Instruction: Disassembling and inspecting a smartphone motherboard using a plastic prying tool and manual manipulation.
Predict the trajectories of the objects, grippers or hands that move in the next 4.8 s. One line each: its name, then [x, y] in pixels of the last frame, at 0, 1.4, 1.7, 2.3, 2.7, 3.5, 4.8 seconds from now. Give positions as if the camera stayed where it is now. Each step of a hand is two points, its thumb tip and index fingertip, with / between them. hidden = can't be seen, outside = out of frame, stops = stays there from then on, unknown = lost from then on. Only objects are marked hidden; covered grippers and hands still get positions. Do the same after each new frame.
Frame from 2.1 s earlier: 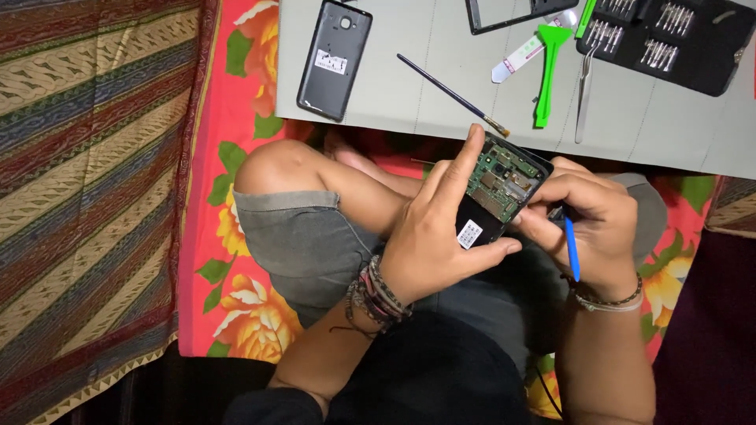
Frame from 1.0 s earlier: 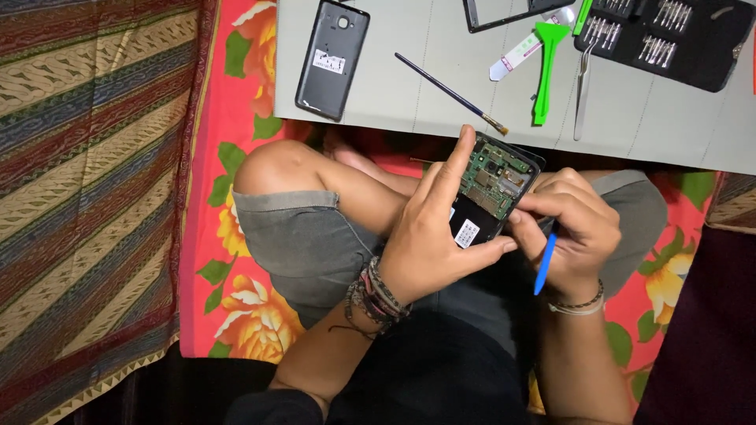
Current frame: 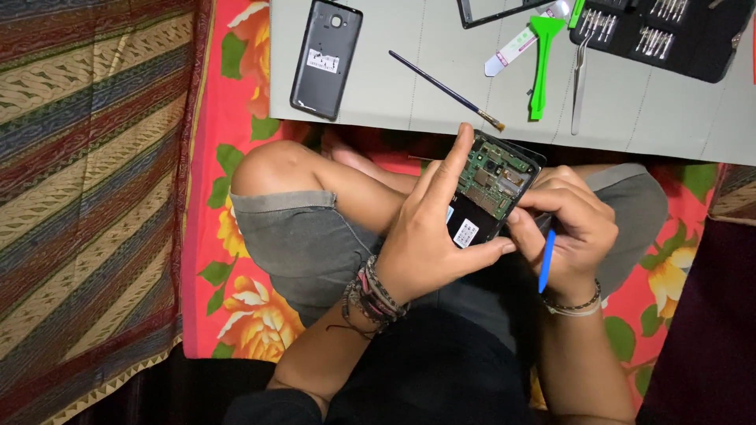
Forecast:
blue plastic pry tool: [548, 254] [538, 251] [540, 249] [539, 251] [563, 255] [565, 255] [545, 270]
left hand: [506, 245]/[463, 127] [508, 243]/[464, 127] [506, 245]/[466, 126] [508, 250]/[468, 130] [508, 268]/[482, 134] [508, 267]/[480, 134] [505, 263]/[475, 133]
right hand: [509, 212]/[515, 202] [510, 206]/[517, 196] [507, 207]/[514, 197] [506, 208]/[513, 201] [508, 223]/[520, 216] [513, 222]/[527, 215] [512, 220]/[518, 213]

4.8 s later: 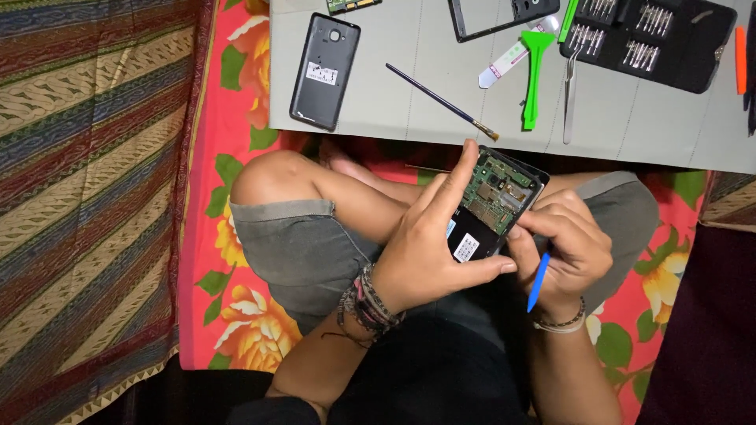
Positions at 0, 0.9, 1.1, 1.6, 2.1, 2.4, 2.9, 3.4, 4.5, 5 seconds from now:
opened smartphone with exposed motherboard: [487, 213] [478, 206] [475, 203] [467, 205] [464, 207] [464, 210] [469, 215] stops
blue plastic pry tool: [541, 275] [552, 264] [546, 260] [538, 252] [534, 244] [528, 251] [527, 261] [542, 264] [525, 270] [540, 273]
left hand: [503, 268]/[470, 143] [496, 252]/[457, 136] [492, 241]/[447, 140] [486, 240]/[444, 142] [488, 236]/[442, 147] [490, 245]/[442, 149] [497, 257]/[451, 154] [505, 260]/[458, 151] [496, 262]/[456, 155] [499, 262]/[458, 157]
right hand: [508, 226]/[514, 220] [505, 232]/[503, 216] [502, 230]/[498, 210] [492, 230]/[488, 210] [493, 222]/[486, 211] [490, 226]/[487, 215] [490, 225]/[496, 218] [498, 232]/[502, 223] [493, 228]/[497, 227] [498, 237]/[502, 234]

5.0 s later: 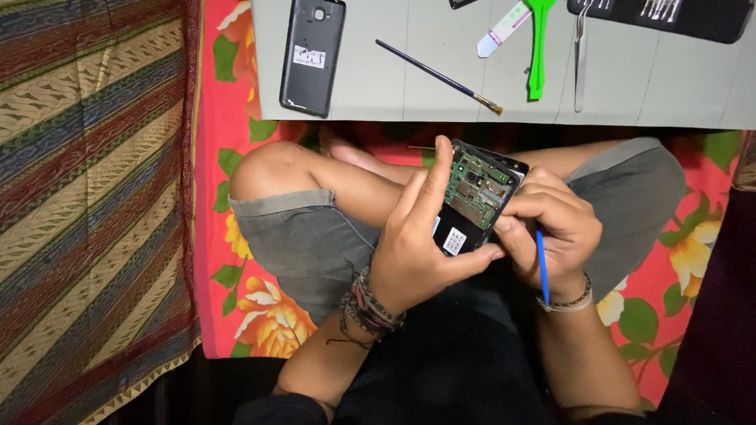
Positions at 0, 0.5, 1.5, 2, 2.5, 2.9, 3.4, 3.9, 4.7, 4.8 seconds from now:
opened smartphone with exposed motherboard: [468, 205] [461, 198] [457, 197] [459, 199] [454, 194] stops
blue plastic pry tool: [542, 260] [536, 250] [511, 250] [527, 252] [529, 242] [535, 233] [528, 241] [523, 242] [535, 226] [538, 225]
left hand: [497, 249]/[444, 141] [487, 232]/[427, 136] [485, 233]/[429, 132] [489, 234]/[429, 134] [481, 220]/[422, 130] [483, 221]/[422, 136] stops
right hand: [497, 223]/[500, 219] [495, 212]/[492, 206] [489, 199]/[495, 194] [492, 208]/[496, 201] [484, 209]/[487, 198] [487, 211]/[485, 204] [487, 212]/[484, 195] [478, 215]/[479, 201] [481, 212]/[484, 193] [481, 211]/[481, 192]

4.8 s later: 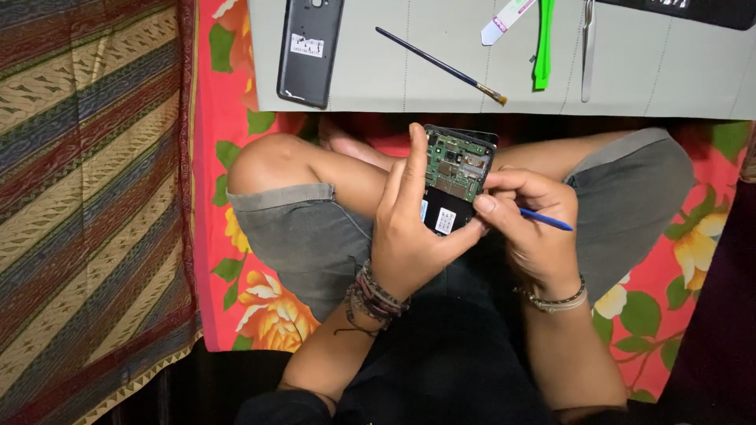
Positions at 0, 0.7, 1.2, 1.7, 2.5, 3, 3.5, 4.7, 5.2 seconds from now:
opened smartphone with exposed motherboard: [451, 189] [454, 185] [462, 180] [456, 178] [444, 188] [455, 202] [462, 211] [456, 238] [462, 248]
blue plastic pry tool: [540, 217] [562, 200] [559, 220] [537, 211] [541, 207] [546, 263] [519, 274] [576, 232] [575, 235]
left hand: [481, 214]/[416, 125] [487, 215]/[418, 123] [497, 219]/[430, 114] [487, 219]/[420, 110] [453, 194]/[443, 142] [454, 219]/[464, 180] [459, 234]/[480, 177] [429, 223]/[481, 178] [428, 237]/[484, 175]
right hand: [482, 204]/[482, 184] [500, 192]/[484, 178] [515, 187]/[503, 177] [490, 198]/[492, 178] [483, 185]/[487, 171] [481, 195]/[490, 173] [484, 193]/[482, 190] [496, 190]/[491, 173] [503, 196]/[492, 171]

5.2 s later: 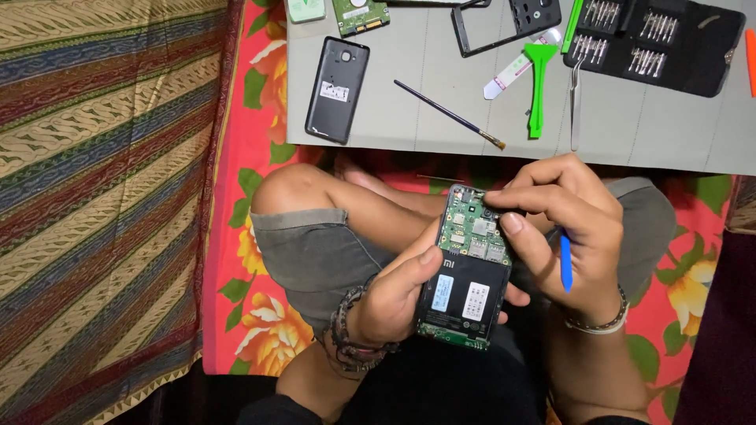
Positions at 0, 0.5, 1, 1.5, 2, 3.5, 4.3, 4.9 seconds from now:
blue plastic pry tool: [566, 254] [568, 279] [578, 291] [544, 308] [600, 269] [578, 239] [562, 253] [538, 269]
left hand: [439, 252]/[486, 203] [448, 263]/[488, 209] [450, 269]/[492, 221] [458, 282]/[487, 237] [455, 277]/[494, 238] [454, 276]/[490, 225] [468, 277]/[499, 233] [466, 278]/[499, 229]
right hand: [504, 219]/[494, 198] [503, 227]/[492, 208] [513, 239]/[503, 217] [491, 239]/[492, 221] [533, 223]/[521, 194] [506, 231]/[500, 201] [496, 228]/[500, 193] [498, 216]/[503, 198]

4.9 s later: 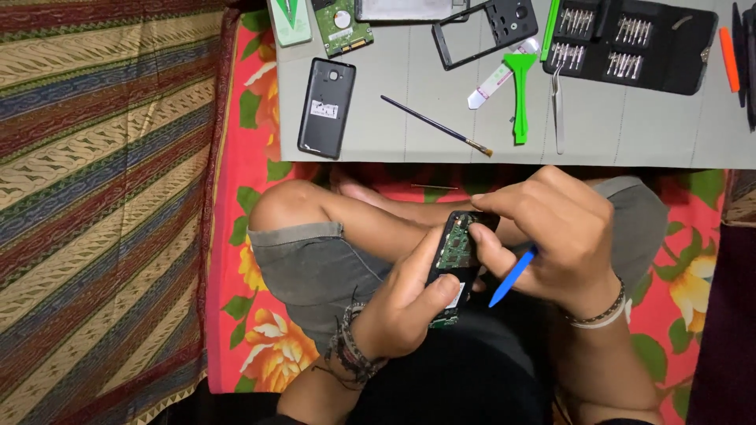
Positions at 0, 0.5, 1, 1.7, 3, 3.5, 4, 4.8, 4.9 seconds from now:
opened smartphone with exposed motherboard: [457, 267] [450, 261] [445, 287] [444, 278] [406, 226] [422, 215] [436, 203] [426, 181] [429, 183]
blue plastic pry tool: [517, 270] [513, 265] [563, 219] [544, 206] [481, 140] [478, 92] [502, 107] stops
metal tweezers: [558, 112] [558, 112] [558, 112] [558, 112] [558, 112] [558, 112] [571, 112] [474, 186] [473, 185]
left hand: [448, 282]/[479, 233] [444, 270]/[461, 216] [407, 256]/[475, 244] [422, 277]/[473, 249] [365, 193]/[428, 204] [384, 202]/[435, 179] [409, 210]/[421, 160] [406, 202]/[432, 146] [409, 204]/[435, 147]
right hand: [477, 221]/[480, 204] [481, 207]/[479, 194] [487, 234]/[473, 231] [490, 240]/[489, 227] [488, 146]/[490, 142] [481, 102]/[483, 93] [570, 138]/[581, 116] [482, 205]/[483, 179] [482, 204]/[482, 178]

